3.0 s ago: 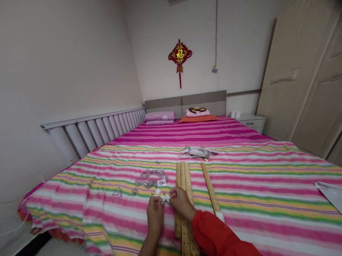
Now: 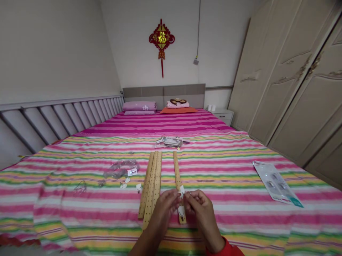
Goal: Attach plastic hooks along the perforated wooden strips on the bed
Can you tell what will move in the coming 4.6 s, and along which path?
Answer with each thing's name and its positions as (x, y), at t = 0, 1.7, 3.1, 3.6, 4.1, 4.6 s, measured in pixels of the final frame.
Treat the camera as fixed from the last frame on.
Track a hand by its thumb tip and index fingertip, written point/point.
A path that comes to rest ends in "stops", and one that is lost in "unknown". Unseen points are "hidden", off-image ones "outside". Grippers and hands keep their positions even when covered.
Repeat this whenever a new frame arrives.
white plastic hook: (182, 191) (178, 184) stops
white plastic hook: (139, 187) (139, 187) (136, 186) (166, 196) (178, 191) (183, 178)
right hand: (186, 193)/(189, 198) (180, 185)/(180, 188) (172, 204)/(173, 208) (171, 196)/(170, 198) (180, 192)/(180, 196) (185, 176)/(185, 181)

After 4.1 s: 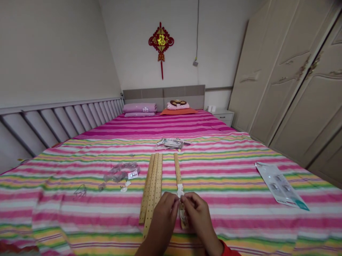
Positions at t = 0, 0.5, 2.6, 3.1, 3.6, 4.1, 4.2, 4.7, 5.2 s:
white plastic hook: (180, 195) (184, 180) (179, 178) stops
white plastic hook: (124, 189) (124, 189) (124, 189) (123, 190) (124, 187) (164, 193) (171, 195) (183, 201) (182, 198)
left hand: (179, 202)/(183, 203) (181, 179)/(180, 179) (175, 174)/(173, 177) (120, 191)/(125, 185) (120, 190)/(121, 187) (164, 198)/(161, 194) (171, 199)/(169, 195) (185, 207)/(185, 207) (184, 204)/(186, 205)
right hand: (181, 196)/(182, 199) (186, 179)/(186, 184) (183, 174)/(185, 182) (192, 194)/(191, 199) (192, 198)/(193, 203) (173, 210)/(175, 206) (174, 210)/(176, 205) (186, 199)/(188, 200) (185, 197)/(185, 201)

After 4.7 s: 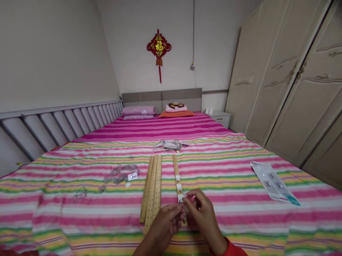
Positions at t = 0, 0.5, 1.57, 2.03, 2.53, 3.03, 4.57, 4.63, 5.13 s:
white plastic hook: (182, 199) (181, 196) (177, 169) (177, 171) (177, 171) (177, 173) (178, 177) stops
white plastic hook: (128, 185) (128, 185) (128, 185) (128, 185) (128, 185) (128, 185) hidden (128, 185) (166, 188)
left hand: (183, 204)/(184, 205) (183, 202)/(185, 203) (177, 168)/(176, 169) (176, 170)/(175, 170) (176, 171)/(175, 172) (177, 172)/(174, 173) unknown
right hand: (184, 197)/(186, 198) (184, 195)/(184, 199) (179, 167)/(180, 171) (179, 168)/(181, 171) (178, 168)/(181, 172) (178, 170)/(179, 175) (182, 180)/(182, 184) (182, 180)/(183, 184) (170, 188)/(168, 182)

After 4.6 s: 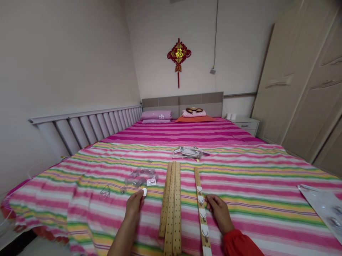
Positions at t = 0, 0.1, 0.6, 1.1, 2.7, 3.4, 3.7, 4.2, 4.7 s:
white plastic hook: hidden (148, 190) (191, 202) (199, 206) (201, 179) (199, 179) stops
right hand: (206, 194)/(206, 199) (206, 194)/(206, 199) (195, 204)/(192, 195) (202, 209)/(198, 200) (202, 176)/(204, 181) (200, 176)/(204, 182) (200, 177)/(203, 182) (200, 178)/(203, 181) (203, 177)/(205, 183)

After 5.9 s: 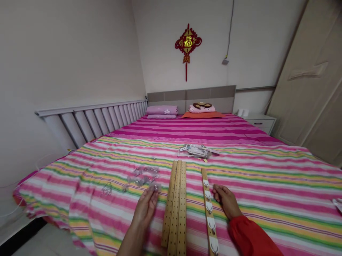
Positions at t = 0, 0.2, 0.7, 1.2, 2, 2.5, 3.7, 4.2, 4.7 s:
clear square adhesive hook: (156, 188) (164, 195) (199, 211) (212, 210) (209, 206) (211, 187) (205, 174) stops
left hand: (154, 190)/(151, 187) (164, 196)/(161, 192) (196, 208)/(193, 206) (222, 231)/(221, 233) (208, 209)/(206, 209) (209, 187)/(206, 189) unknown
right hand: (214, 184)/(214, 189) (216, 189)/(216, 192) (208, 222)/(207, 211) (221, 217)/(219, 219) (217, 215)/(214, 218) (218, 188)/(216, 194) (209, 175)/(209, 179) (209, 175)/(209, 179) (217, 186)/(218, 190)

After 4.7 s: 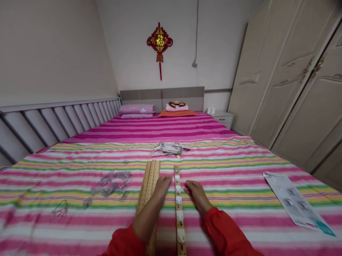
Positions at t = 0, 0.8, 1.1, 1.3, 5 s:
perforated wooden strip: (180, 208) (179, 206) hidden hidden (236, 201)
white plastic hook: (181, 235) (181, 240) hidden hidden (247, 218)
white plastic hook: (180, 215) (179, 217) hidden hidden (238, 202)
white plastic hook: (179, 201) (179, 203) hidden hidden (231, 190)
white plastic hook: (178, 189) (178, 192) hidden hidden (226, 181)
white plastic hook: (177, 178) (177, 181) hidden hidden (221, 172)
clear square adhesive hook: (177, 170) (177, 176) hidden hidden (216, 165)
left hand: (172, 178)/(172, 184) (133, 211)/(133, 209) (133, 212)/(133, 210) (133, 212)/(133, 210) (79, 205)/(80, 213)
right hand: (186, 180)/(186, 184) outside unknown

